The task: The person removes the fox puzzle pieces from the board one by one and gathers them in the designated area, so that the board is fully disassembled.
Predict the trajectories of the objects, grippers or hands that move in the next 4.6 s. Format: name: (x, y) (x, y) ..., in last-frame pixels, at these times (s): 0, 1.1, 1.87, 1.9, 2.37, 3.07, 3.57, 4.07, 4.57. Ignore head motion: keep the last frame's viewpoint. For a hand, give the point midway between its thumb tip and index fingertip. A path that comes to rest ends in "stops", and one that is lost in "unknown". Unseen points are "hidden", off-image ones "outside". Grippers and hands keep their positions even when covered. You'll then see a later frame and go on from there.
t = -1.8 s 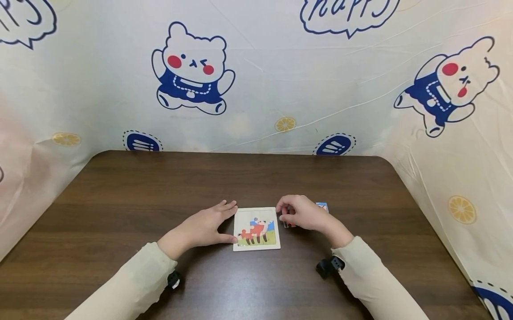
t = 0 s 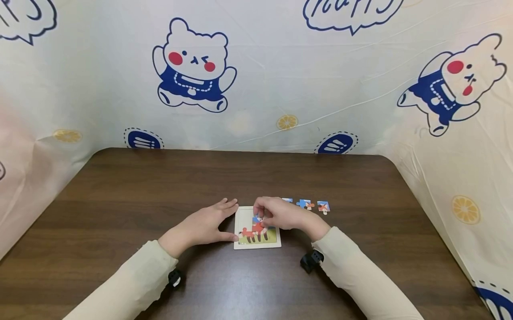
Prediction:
red and blue fox-back puzzle piece: (258, 224) (257, 224) (259, 224) (259, 223) (268, 222) (293, 220) (304, 223) (308, 221) (309, 221)
right hand: (250, 220) (247, 219) (249, 219) (249, 219) (261, 218) (285, 215) (296, 217) (300, 214) (301, 213)

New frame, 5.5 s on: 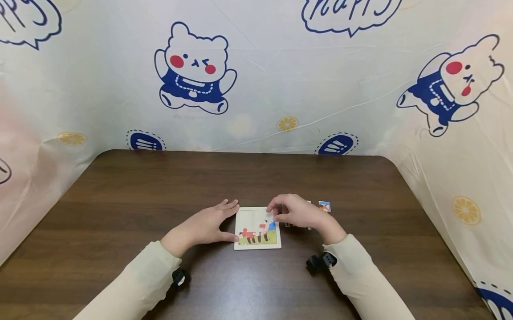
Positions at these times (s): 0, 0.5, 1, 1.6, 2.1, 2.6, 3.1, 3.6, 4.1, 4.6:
white and blue fox-chest puzzle piece: (269, 226) (269, 226) (268, 226) (268, 226) (267, 225) (268, 224) (273, 221) (285, 221) (305, 220) (325, 220)
right hand: (263, 218) (257, 224) (259, 228) (258, 228) (259, 224) (259, 222) (263, 219) (276, 218) (295, 217) (315, 218)

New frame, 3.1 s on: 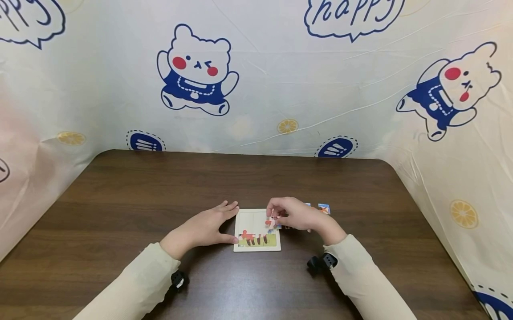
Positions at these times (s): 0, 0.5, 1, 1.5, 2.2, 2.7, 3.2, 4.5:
white and blue fox-chest puzzle piece: (274, 223) (286, 222) (305, 222) (326, 223) (331, 225) (329, 224) hidden (329, 225)
right hand: (263, 221) (276, 220) (295, 218) (315, 220) (321, 222) (321, 219) (297, 221) (239, 234)

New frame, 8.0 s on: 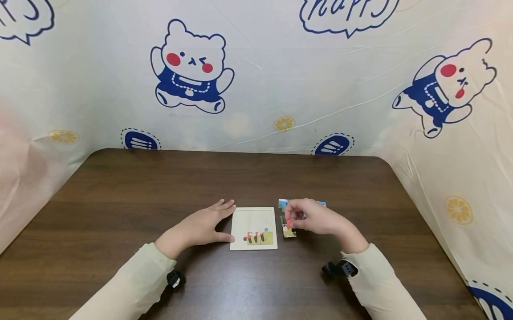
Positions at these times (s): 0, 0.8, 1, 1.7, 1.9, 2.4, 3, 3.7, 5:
red and green fox-tail puzzle piece: (289, 230) (293, 239) stops
right hand: (282, 224) (285, 234) (286, 233) (269, 228) (261, 228) (246, 233) (247, 236) (248, 236) (245, 232)

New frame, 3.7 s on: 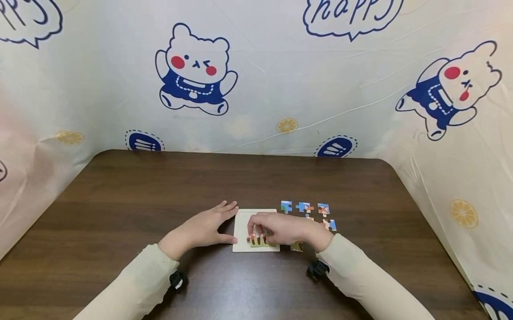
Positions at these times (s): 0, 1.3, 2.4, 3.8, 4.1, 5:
green fox-legs puzzle piece: (257, 240) (257, 240) (274, 234) (317, 244) stops
right hand: (251, 238) (248, 233) (266, 228) (307, 240) (307, 240) (296, 232)

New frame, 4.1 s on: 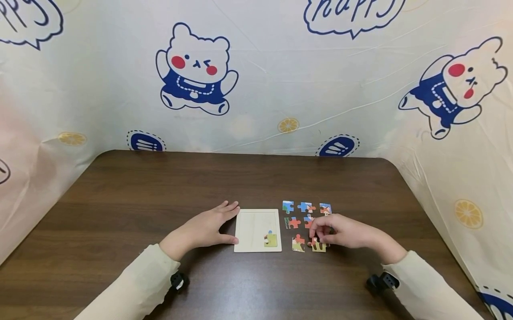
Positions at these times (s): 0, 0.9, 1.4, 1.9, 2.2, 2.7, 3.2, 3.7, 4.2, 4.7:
green grass corner puzzle piece: (271, 240) (271, 240) (271, 240) (271, 240) (271, 239) (270, 240) (269, 239) (270, 238) (280, 236) (296, 237)
right hand: (308, 241) (298, 232) (270, 232) (260, 240) (262, 242) (262, 242) (259, 239) (259, 237) (269, 236) (286, 237)

